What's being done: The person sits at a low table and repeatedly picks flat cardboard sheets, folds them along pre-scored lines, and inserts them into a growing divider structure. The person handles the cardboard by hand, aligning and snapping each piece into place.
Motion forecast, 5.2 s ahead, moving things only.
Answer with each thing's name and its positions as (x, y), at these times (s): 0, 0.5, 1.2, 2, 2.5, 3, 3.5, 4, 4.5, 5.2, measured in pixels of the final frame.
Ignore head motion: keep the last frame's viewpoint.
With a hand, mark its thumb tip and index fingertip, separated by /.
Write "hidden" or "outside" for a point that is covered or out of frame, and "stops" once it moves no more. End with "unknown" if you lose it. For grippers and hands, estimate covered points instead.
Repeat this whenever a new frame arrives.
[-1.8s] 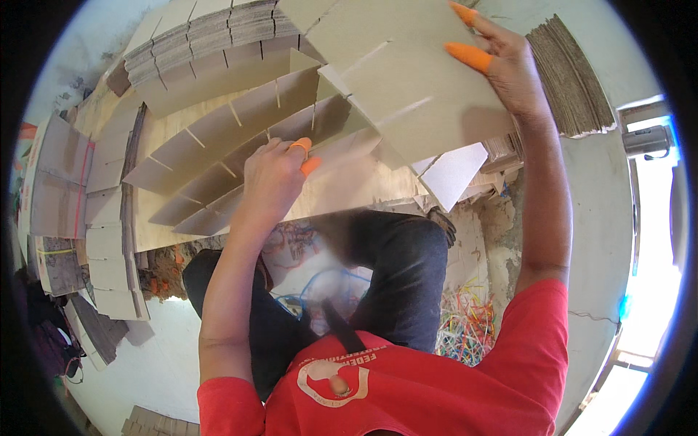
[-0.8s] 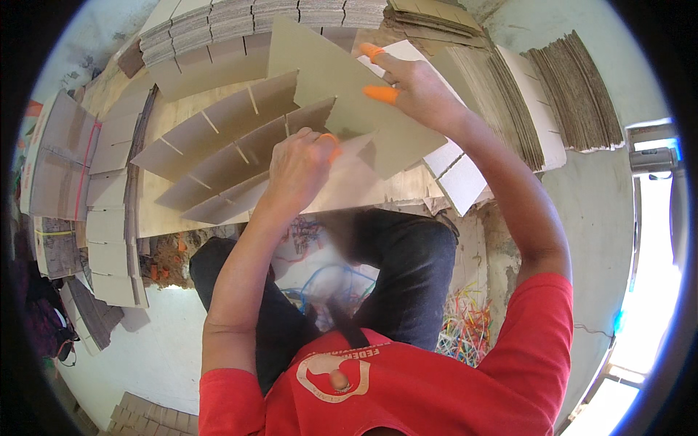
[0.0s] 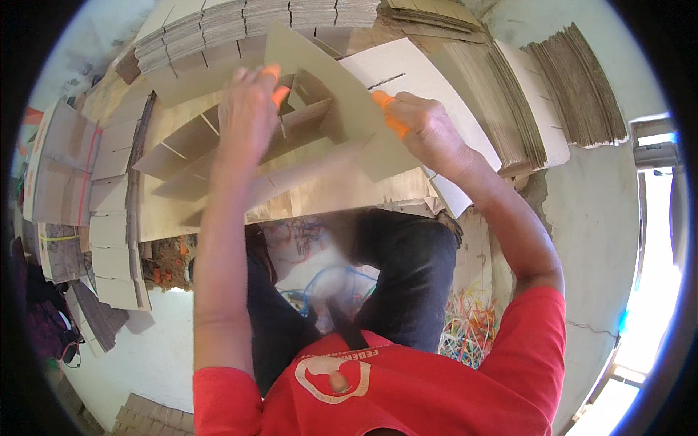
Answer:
cardboard divider grid: (267, 147) (282, 129) (291, 126) (263, 133) (261, 137) (233, 149) (233, 151) (265, 134) (283, 131) (262, 143)
short slotted cardboard sheet: (420, 93) (420, 93) (422, 123) (424, 102) (430, 73) (309, 103) (282, 118) (279, 132) (295, 136) (295, 136)
short slotted cardboard sheet: hidden hidden hidden (442, 210) (442, 210) (442, 210) (442, 210) (442, 210) (430, 128) (420, 104)
left hand: (284, 93)/(285, 76) (264, 79)/(279, 65) (255, 145)/(249, 121) (264, 162)/(254, 148) (279, 171)/(269, 157) (283, 172)/(279, 160) (285, 169)/(282, 159) (285, 165)/(283, 153) (281, 166)/(277, 154) (243, 195)/(227, 164)
right hand: (392, 118)/(378, 101) (379, 128)/(367, 120) (455, 101)/(453, 102) (465, 89)/(464, 96) (481, 29)/(483, 13) (331, 18)/(319, 2) (290, 76)/(285, 57) (308, 141)/(303, 132) (452, 111)/(461, 102) (480, 39)/(480, 21)

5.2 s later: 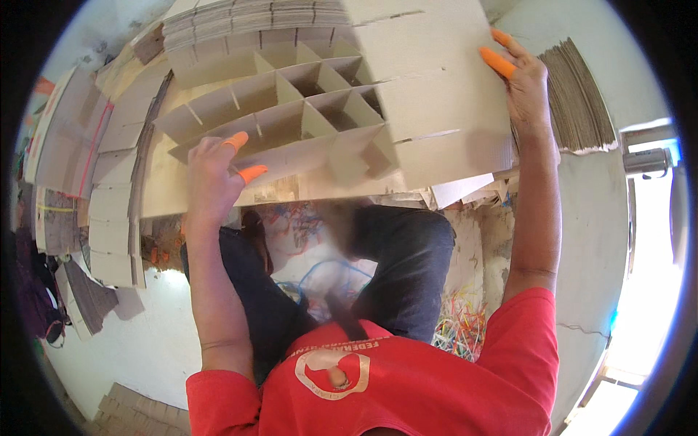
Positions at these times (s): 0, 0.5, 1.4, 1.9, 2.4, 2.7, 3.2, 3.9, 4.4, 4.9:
cardboard divider grid: (284, 122) (240, 133) (250, 131) (271, 117) (277, 118) (282, 119) (297, 115) (295, 116) (278, 113) (267, 127)
short slotted cardboard sheet: (434, 93) (250, 112) (262, 119) (263, 121) (265, 119) (280, 117) (276, 127) stops
short slotted cardboard sheet: hidden hidden (424, 114) (424, 114) (424, 114) (424, 114) (424, 114) (454, 108) (440, 94) (459, 58)
left hand: (260, 170)/(249, 138) (260, 162)/(255, 155) (262, 158)/(259, 147) (254, 156)/(254, 148) (255, 157)/(255, 150) (258, 157)/(255, 150) (260, 161)/(252, 140) (260, 161)/(249, 143) (242, 159)/(223, 142) (211, 170)/(187, 150)
right hand: (485, 48)/(486, 33) (301, 26)/(298, 6) (256, 75)/(257, 65) (278, 114)/(265, 96) (300, 135)/(283, 123) (304, 119)/(290, 109) (459, 102)/(469, 87) (482, 97)/(473, 102) (480, 94)/(471, 96) (503, 58)/(504, 50)

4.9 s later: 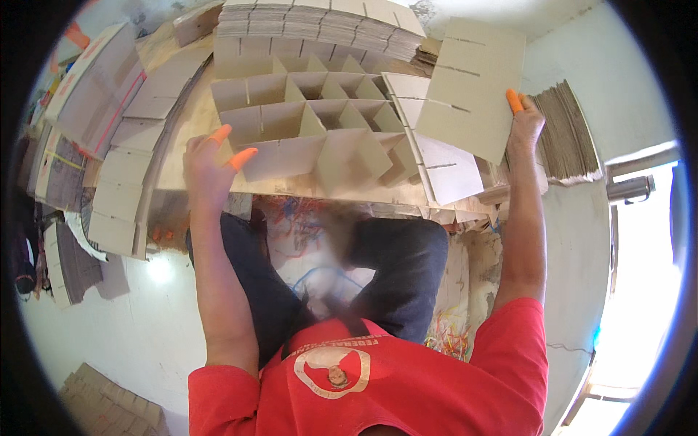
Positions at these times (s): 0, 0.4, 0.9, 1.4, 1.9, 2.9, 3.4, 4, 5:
cardboard divider grid: (305, 122) (259, 126) (243, 127) (248, 128) (275, 129) (292, 120) (342, 101) (390, 91) (140, 57)
short slotted cardboard sheet: (471, 89) (319, 90) (293, 97) (287, 101) (271, 116) (271, 127) (272, 122) hidden hidden
short slotted cardboard sheet: (442, 163) (442, 163) (442, 163) (442, 163) (442, 163) (442, 163) (442, 163) (477, 127) (493, 110)
left hand: (245, 150)/(228, 127) (262, 148)/(262, 138) (266, 145)/(266, 139) (270, 149)/(271, 140) (266, 147)/(269, 137) (271, 146)/(272, 139) (283, 157)/(297, 108) (295, 99)/(317, 52) (110, 165)/(102, 143)
right hand: (504, 94)/(506, 88) (342, 45)/(351, 17) (303, 53)/(305, 27) (299, 67)/(298, 44) (294, 100)/(297, 86) (298, 150)/(292, 139) (413, 90)/(434, 70) (492, 129)/(490, 133) (520, 121)/(518, 116)

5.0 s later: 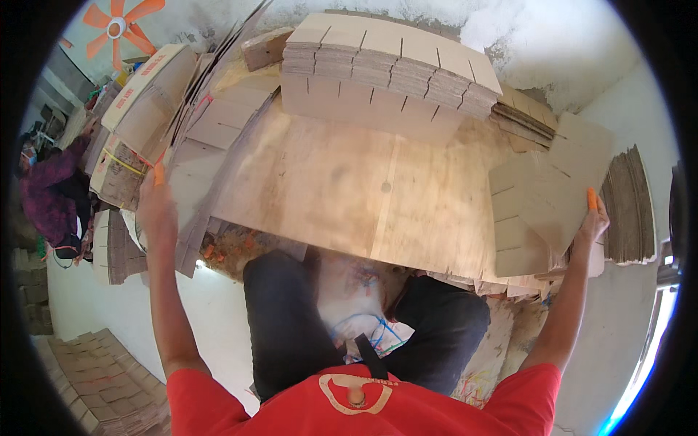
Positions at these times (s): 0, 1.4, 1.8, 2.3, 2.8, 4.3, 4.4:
cardboard divider grid: (194, 98) (195, 160) stops
short slotted cardboard sheet: (562, 185) (563, 136) (568, 137) (561, 131) (530, 125) stops
long slotted cardboard strip: (393, 46) (400, 42) (385, 71) (382, 131) (399, 176) (416, 206) (416, 206)
long slotted cardboard strip: hidden hidden hidden (425, 49) (411, 43) (451, 165) (452, 165)
left hand: (167, 189)/(159, 168) (430, 53)/(434, 45) (437, 93)/(461, 83) (437, 168)/(456, 155) (434, 69)/(438, 56) (430, 70)/(429, 61) (431, 71)/(429, 64)
right hand: (587, 193)/(586, 186) (523, 168)/(519, 177) (521, 174)/(517, 172) (508, 161)/(505, 167) (484, 183)/(485, 179) (490, 161)/(496, 182) (490, 161)/(496, 181)

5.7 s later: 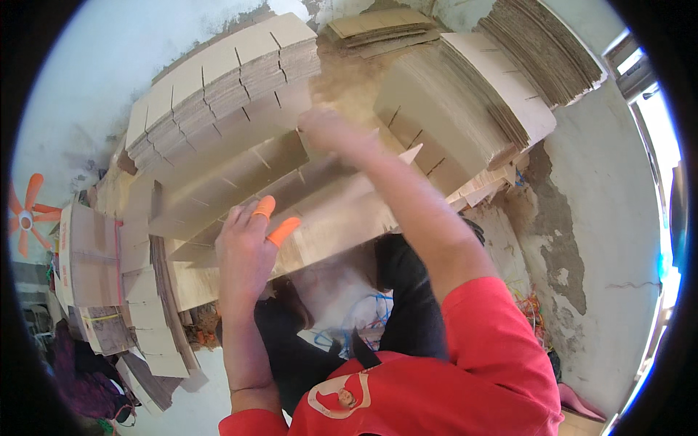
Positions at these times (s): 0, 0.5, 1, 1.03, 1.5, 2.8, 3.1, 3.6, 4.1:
short slotted cardboard sheet: (338, 147) (354, 159) stops
cardboard divider grid: (278, 196) (288, 196) (267, 206) (267, 205) (260, 213) (281, 203) (285, 205) (259, 217) (243, 229)
short slotted cardboard sheet: (425, 131) (426, 130) (392, 118) (374, 123) (337, 138) (313, 189) stops
short slotted cardboard sheet: hidden hidden hidden hidden hidden (426, 119) (429, 128) (347, 124) (254, 191)
left hand: (291, 224)/(269, 200) (292, 231)/(283, 221) (296, 225)/(287, 216) (296, 225)/(288, 218) (294, 228)/(287, 228) (299, 236)/(283, 213) (284, 238)/(266, 218) (278, 243)/(268, 234) (281, 239)/(276, 233)
right hand: (313, 133)/(310, 129) (459, 132)/(462, 119) (445, 101)/(442, 55) (436, 110)/(429, 62) (388, 125)/(375, 89) (384, 138)/(377, 117) (463, 131)/(470, 112) (423, 108)/(422, 68) (326, 158)/(305, 119)

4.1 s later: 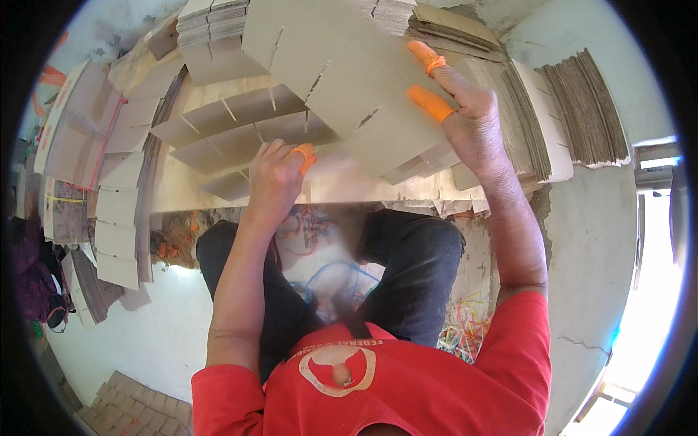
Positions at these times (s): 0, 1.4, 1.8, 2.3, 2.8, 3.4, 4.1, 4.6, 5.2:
cardboard divider grid: (273, 136) (329, 126) (332, 124) (263, 143) (286, 138) (327, 125) (285, 135) (266, 148) (286, 135)
short slotted cardboard sheet: (344, 87) (305, 130) stops
short slotted cardboard sheet: hidden (468, 128) (480, 112) (304, 95) (277, 129) (269, 142) (269, 142) hidden hidden
short slotted cardboard sheet: hidden hidden hidden hidden (468, 128) (468, 128) (408, 65) (221, 119) (224, 149)
left hand: (312, 161)/(311, 151) (292, 160)/(282, 141) (262, 165)/(250, 150) (269, 170)/(265, 161) (270, 169)/(266, 163) (268, 172)/(254, 153) (234, 181)/(223, 168) (238, 178)/(234, 171) (241, 177)/(228, 160)
right hand: (416, 97)/(415, 55) (494, 141)/(508, 130) (517, 132)/(528, 134) (386, 98)/(383, 58) (313, 145)/(298, 119) (495, 144)/(509, 131) (467, 85)/(485, 47) (281, 123)/(257, 86) (274, 180)/(256, 152)

